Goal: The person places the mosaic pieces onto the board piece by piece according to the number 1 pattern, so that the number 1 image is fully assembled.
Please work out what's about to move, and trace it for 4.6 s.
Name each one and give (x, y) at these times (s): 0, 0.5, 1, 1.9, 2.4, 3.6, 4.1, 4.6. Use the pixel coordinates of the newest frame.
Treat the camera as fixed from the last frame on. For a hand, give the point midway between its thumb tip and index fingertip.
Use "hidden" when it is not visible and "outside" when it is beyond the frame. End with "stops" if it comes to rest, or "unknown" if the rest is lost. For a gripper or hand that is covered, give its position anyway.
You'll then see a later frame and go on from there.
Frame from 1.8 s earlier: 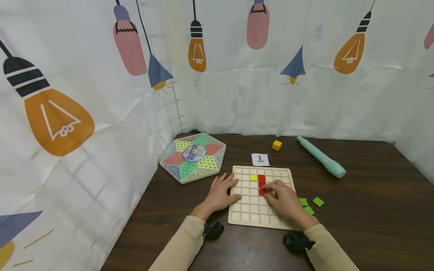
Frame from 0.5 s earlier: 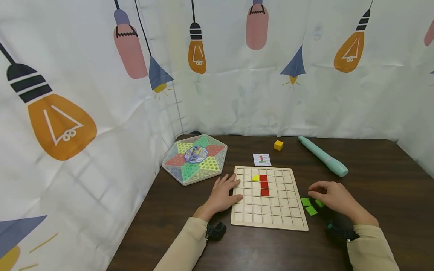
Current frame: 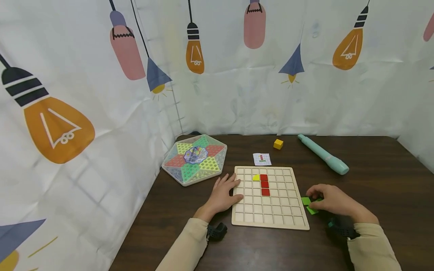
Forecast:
green square mosaic tile: (306, 201) (307, 196) (307, 194) (307, 198) (307, 193) (280, 189) (267, 195) (261, 198)
right hand: (302, 204) (301, 199) (304, 198) (303, 202) (303, 197) (277, 192) (262, 200) (255, 200)

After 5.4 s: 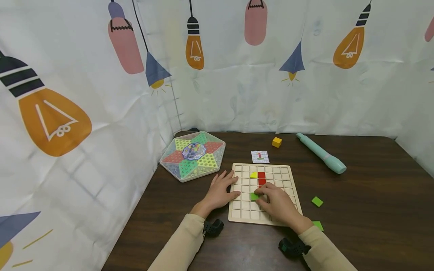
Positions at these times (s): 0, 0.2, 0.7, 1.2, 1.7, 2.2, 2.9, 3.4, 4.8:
green square mosaic tile: (317, 202) (317, 202) (317, 202) (317, 202) (317, 202) (318, 202) (312, 198) (307, 195) (275, 196)
right hand: (249, 200) (249, 199) (250, 198) (276, 183) (303, 190) (313, 203) (308, 202) (303, 199) (270, 200)

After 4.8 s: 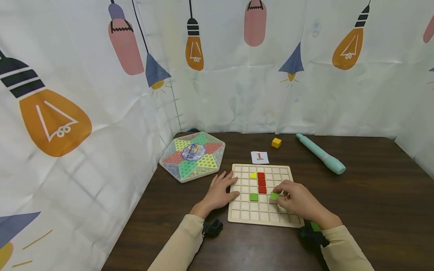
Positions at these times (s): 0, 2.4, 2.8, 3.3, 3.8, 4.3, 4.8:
green square mosaic tile: (275, 196) (263, 197) stops
green square mosaic tile: (316, 227) (316, 227) (316, 227) (316, 227) (317, 225) (310, 214) (310, 209)
right hand: (269, 200) (274, 194) (296, 202) (309, 214) (310, 220) (306, 213) (306, 214)

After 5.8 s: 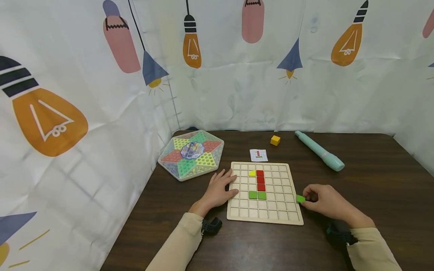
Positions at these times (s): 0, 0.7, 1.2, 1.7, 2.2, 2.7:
green square mosaic tile: (300, 199) (283, 195) (275, 196) (271, 196) stops
right hand: (298, 203) (280, 200) (271, 200) (269, 200) (267, 201) (269, 196)

